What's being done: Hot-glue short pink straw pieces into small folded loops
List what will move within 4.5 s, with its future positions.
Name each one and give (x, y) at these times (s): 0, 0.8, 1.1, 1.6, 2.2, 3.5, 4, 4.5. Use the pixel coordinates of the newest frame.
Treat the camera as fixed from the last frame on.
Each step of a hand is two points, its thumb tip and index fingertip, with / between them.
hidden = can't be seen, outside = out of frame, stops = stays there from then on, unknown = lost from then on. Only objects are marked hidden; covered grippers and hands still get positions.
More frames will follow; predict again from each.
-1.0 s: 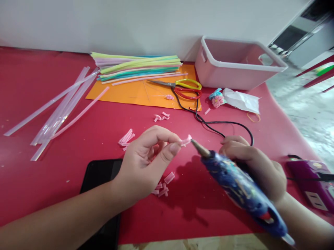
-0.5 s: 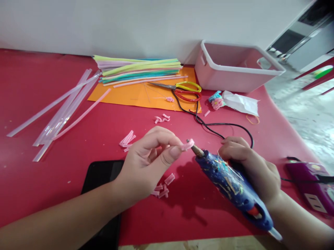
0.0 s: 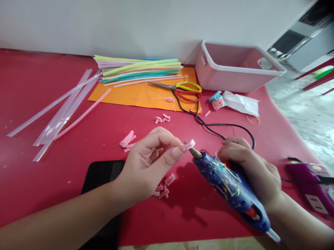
blue hot glue gun: (228, 185) (227, 184) (228, 183) (232, 186) (216, 157) (203, 146) stops
short pink straw piece: (190, 144) (190, 145) (190, 145) (189, 143) (197, 160) (203, 177) (206, 191) (208, 186)
left hand: (183, 149)/(185, 156) (185, 149)/(186, 156) (185, 150)/(189, 157) (184, 147)/(184, 155) (180, 161)/(191, 162) (197, 182)/(203, 178) (200, 186)/(203, 192) (204, 181)/(205, 188)
right hand: (223, 170)/(220, 163) (221, 174)/(219, 164) (221, 174)/(220, 163) (224, 174)/(223, 163) (216, 162)/(214, 148) (208, 179)/(209, 182) (209, 188)/(207, 193) (213, 175)/(208, 184)

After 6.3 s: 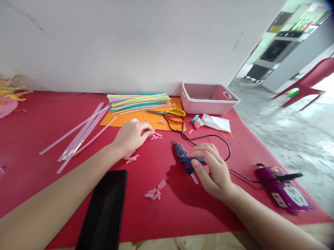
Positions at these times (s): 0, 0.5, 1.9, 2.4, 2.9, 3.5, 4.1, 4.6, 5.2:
short pink straw piece: (162, 184) (162, 184) (162, 184) (162, 191) (170, 173) (172, 169) (174, 171) (172, 177) (174, 179)
left hand: (153, 132)/(151, 133) (156, 135)/(157, 131) (161, 150)/(162, 147) (160, 159)/(161, 163) (167, 176)/(169, 181) (168, 172)/(171, 175) (171, 179)/(172, 186) (171, 183)/(168, 192) (171, 187)/(169, 196)
right hand: (194, 162)/(190, 160) (193, 161)/(190, 159) (168, 185)/(167, 189) (171, 186)/(170, 192) (177, 175)/(173, 177) (177, 174)/(177, 172) (176, 174)/(176, 173) (178, 178)/(177, 180) (179, 178)/(177, 179)

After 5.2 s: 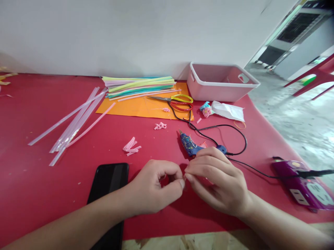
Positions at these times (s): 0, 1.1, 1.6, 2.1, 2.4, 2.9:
blue hot glue gun: (191, 146) (191, 146) (191, 146) (193, 148) (194, 150) (239, 161)
short pink straw piece: (185, 177) (189, 179) (191, 175) (181, 164) (179, 167) (177, 176)
left hand: (179, 184)/(177, 194) (183, 184)/(180, 194) (188, 177)/(185, 181) (172, 164)/(178, 165) (168, 161)/(175, 164) (168, 163)/(174, 171)
right hand: (189, 174)/(187, 176) (195, 180)/(193, 183) (198, 178)/(196, 181) (210, 158)/(203, 152) (213, 156)/(198, 146) (211, 167)/(210, 163)

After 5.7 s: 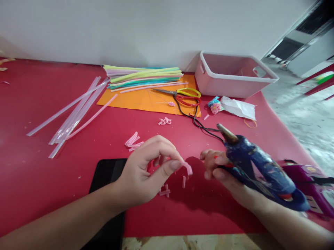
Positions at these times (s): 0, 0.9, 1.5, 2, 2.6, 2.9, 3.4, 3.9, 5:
blue hot glue gun: (261, 170) (247, 162) (251, 174) (256, 173) (242, 176) (240, 177) (239, 178) (240, 179) (241, 181)
short pink straw piece: (188, 167) (196, 175) (195, 180) (196, 189) (195, 198) (195, 198) (195, 200) (195, 201) (192, 193)
left hand: (181, 162)/(181, 169) (185, 171)/(192, 170) (185, 176)/(189, 177) (187, 182)/(190, 181) (193, 189)/(189, 183) (190, 187)/(188, 184) (189, 185)/(190, 186) (190, 187)/(189, 186) (186, 183)/(187, 185)
right hand: (211, 172)/(217, 166) (200, 181)/(213, 169) (196, 192)/(211, 179) (235, 186)/(218, 170) (238, 182)/(232, 181) (226, 184)/(234, 181) (228, 187)/(234, 183) (226, 186)/(234, 183) (228, 185)/(236, 185)

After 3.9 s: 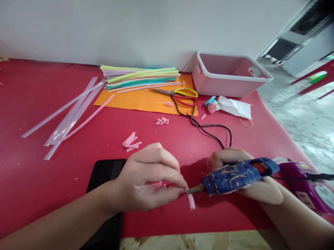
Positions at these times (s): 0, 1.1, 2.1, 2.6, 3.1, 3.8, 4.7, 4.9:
blue hot glue gun: (236, 177) (237, 179) (240, 181) (238, 177) (236, 177) (247, 186) (221, 147) (222, 149)
short pink straw piece: (191, 200) (189, 191) (188, 186) (191, 195) (192, 199) (188, 182) (187, 172) (187, 172)
left hand: (186, 186)/(185, 185) (182, 182)/(184, 184) (179, 176)/(182, 180) (184, 183)/(186, 186) (183, 185)/(185, 187) (180, 174)/(182, 178) (177, 168)/(176, 174) (178, 169)/(177, 176)
right hand: (222, 184)/(230, 181) (224, 183)/(232, 183) (223, 186)/(229, 182) (223, 182)/(230, 181) (221, 183)/(232, 181) (238, 189)/(232, 187) (197, 172)/(199, 159) (195, 175)/(198, 161)

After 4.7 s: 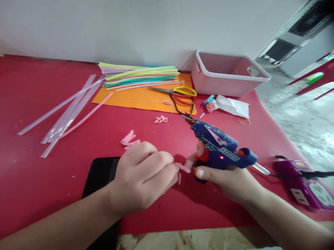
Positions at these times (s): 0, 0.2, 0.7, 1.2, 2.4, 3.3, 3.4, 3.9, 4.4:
blue hot glue gun: (219, 144) (219, 146) (225, 145) (223, 148) (222, 174) stops
short pink straw piece: (185, 169) (185, 170) (193, 176) (194, 182) (178, 143) stops
left hand: (175, 165)/(174, 171) (176, 166)/(175, 173) (177, 174)/(186, 179) (190, 187)/(190, 193) (174, 150)/(170, 158) (174, 154)/(174, 158) stops
right hand: (195, 169)/(197, 157) (193, 172)/(196, 159) (201, 173)/(200, 160) (201, 179)/(201, 163) (206, 172)/(203, 165) (207, 173)/(206, 166) stops

